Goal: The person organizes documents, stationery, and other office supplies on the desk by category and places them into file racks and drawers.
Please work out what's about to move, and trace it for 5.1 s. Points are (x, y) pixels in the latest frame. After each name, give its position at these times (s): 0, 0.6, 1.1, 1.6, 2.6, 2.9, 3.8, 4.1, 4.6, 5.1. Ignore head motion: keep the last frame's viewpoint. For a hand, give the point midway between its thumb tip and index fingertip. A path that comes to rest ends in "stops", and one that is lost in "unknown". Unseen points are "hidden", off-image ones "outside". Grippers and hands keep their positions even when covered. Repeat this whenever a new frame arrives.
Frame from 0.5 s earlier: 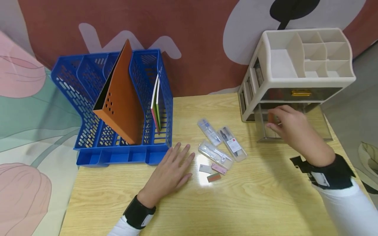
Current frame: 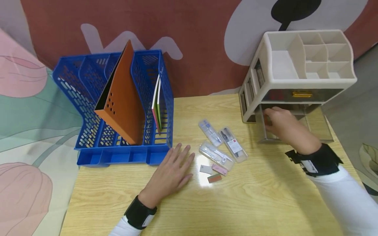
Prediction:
brown eraser: (214, 178) (214, 178) (214, 178) (214, 178) hidden hidden (228, 163) (245, 147) (277, 123) (279, 120)
left hand: (194, 165) (191, 158) (195, 154) (195, 152) (196, 149) (198, 150) (203, 157) (203, 159) (199, 162) (196, 164)
right hand: (267, 122) (268, 120) (247, 132) (220, 162) (212, 184) (213, 183) (224, 169) (239, 151) (275, 123) (278, 123)

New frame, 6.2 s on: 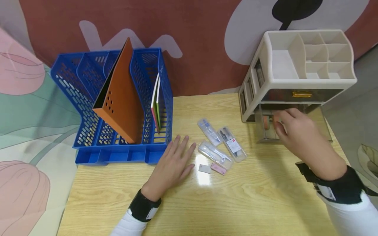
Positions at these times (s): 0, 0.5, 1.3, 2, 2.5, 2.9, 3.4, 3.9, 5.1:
pink eraser: (219, 168) (219, 168) hidden hidden hidden (233, 159) (272, 137) (293, 122) (288, 122)
left hand: (195, 155) (197, 150) stops
right hand: (278, 120) (246, 137) (216, 169) (215, 169) (220, 171) (229, 163) (270, 137) (293, 122) (291, 119)

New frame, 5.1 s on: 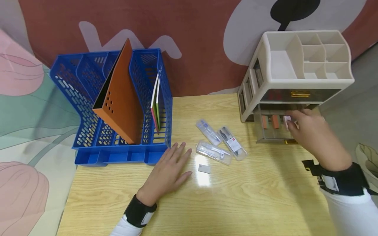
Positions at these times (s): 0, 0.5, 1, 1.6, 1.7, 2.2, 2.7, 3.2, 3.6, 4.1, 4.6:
gray-white eraser: (204, 168) (204, 168) (204, 168) hidden hidden hidden hidden (244, 153) (279, 130) (299, 120) (296, 119)
left hand: (192, 161) (193, 156) (191, 152) (192, 147) (192, 146) (195, 143) (196, 143) (198, 147) (196, 151) (193, 154) (194, 155)
right hand: (289, 119) (274, 125) (227, 159) (202, 175) (201, 176) (203, 171) (215, 171) (240, 156) (273, 129) (296, 123) (296, 123)

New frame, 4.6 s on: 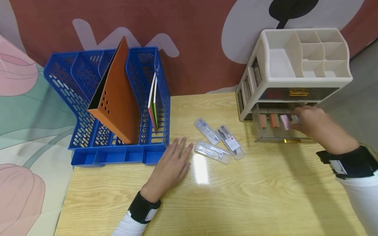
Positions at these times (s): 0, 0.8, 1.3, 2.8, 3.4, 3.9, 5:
translucent drawer with gold handle: (291, 123) (291, 123) (291, 123) (291, 123) (289, 115) (284, 108) (284, 107)
left hand: (192, 154) (193, 154) (196, 146) (200, 151) (196, 155) (194, 160) (195, 161)
right hand: (295, 121) (295, 119) (307, 127) (301, 139) (300, 123) (295, 108) (279, 115)

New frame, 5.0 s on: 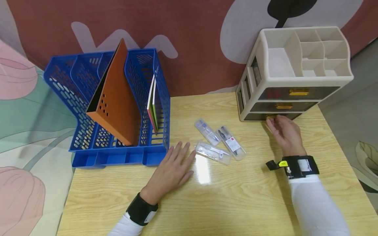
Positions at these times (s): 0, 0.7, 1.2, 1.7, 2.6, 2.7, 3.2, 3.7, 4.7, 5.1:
translucent drawer with gold handle: (272, 117) (276, 123) (278, 129) stops
clear case with silver compass: (213, 153) (213, 153) (213, 153) (213, 153) (217, 154) (216, 153) (213, 155) (217, 154) (267, 133) (271, 128)
left hand: (195, 162) (199, 160) (201, 155) (204, 151) (207, 148) (206, 148) (204, 150) (207, 147) (195, 152) (194, 156)
right hand: (280, 115) (286, 130) (290, 145) (293, 146) (231, 156) (226, 158) (221, 159) (226, 160) (273, 143) (279, 135)

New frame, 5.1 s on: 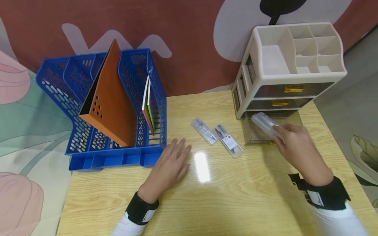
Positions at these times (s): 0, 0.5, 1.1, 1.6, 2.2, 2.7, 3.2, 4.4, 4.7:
clear case with silver compass: (267, 126) (258, 124) (253, 127) stops
clear labeled case with dark compass: (229, 141) (229, 141) (229, 141) (229, 141) (226, 140) (225, 137) (226, 140) (269, 129) (275, 126)
left hand: (191, 156) (189, 160) (189, 162) (190, 159) (194, 148) (196, 146) (197, 147) (194, 154) (193, 155)
right hand: (275, 133) (262, 126) (256, 126) (260, 124) (232, 140) (226, 147) (230, 148) (274, 139) (280, 134)

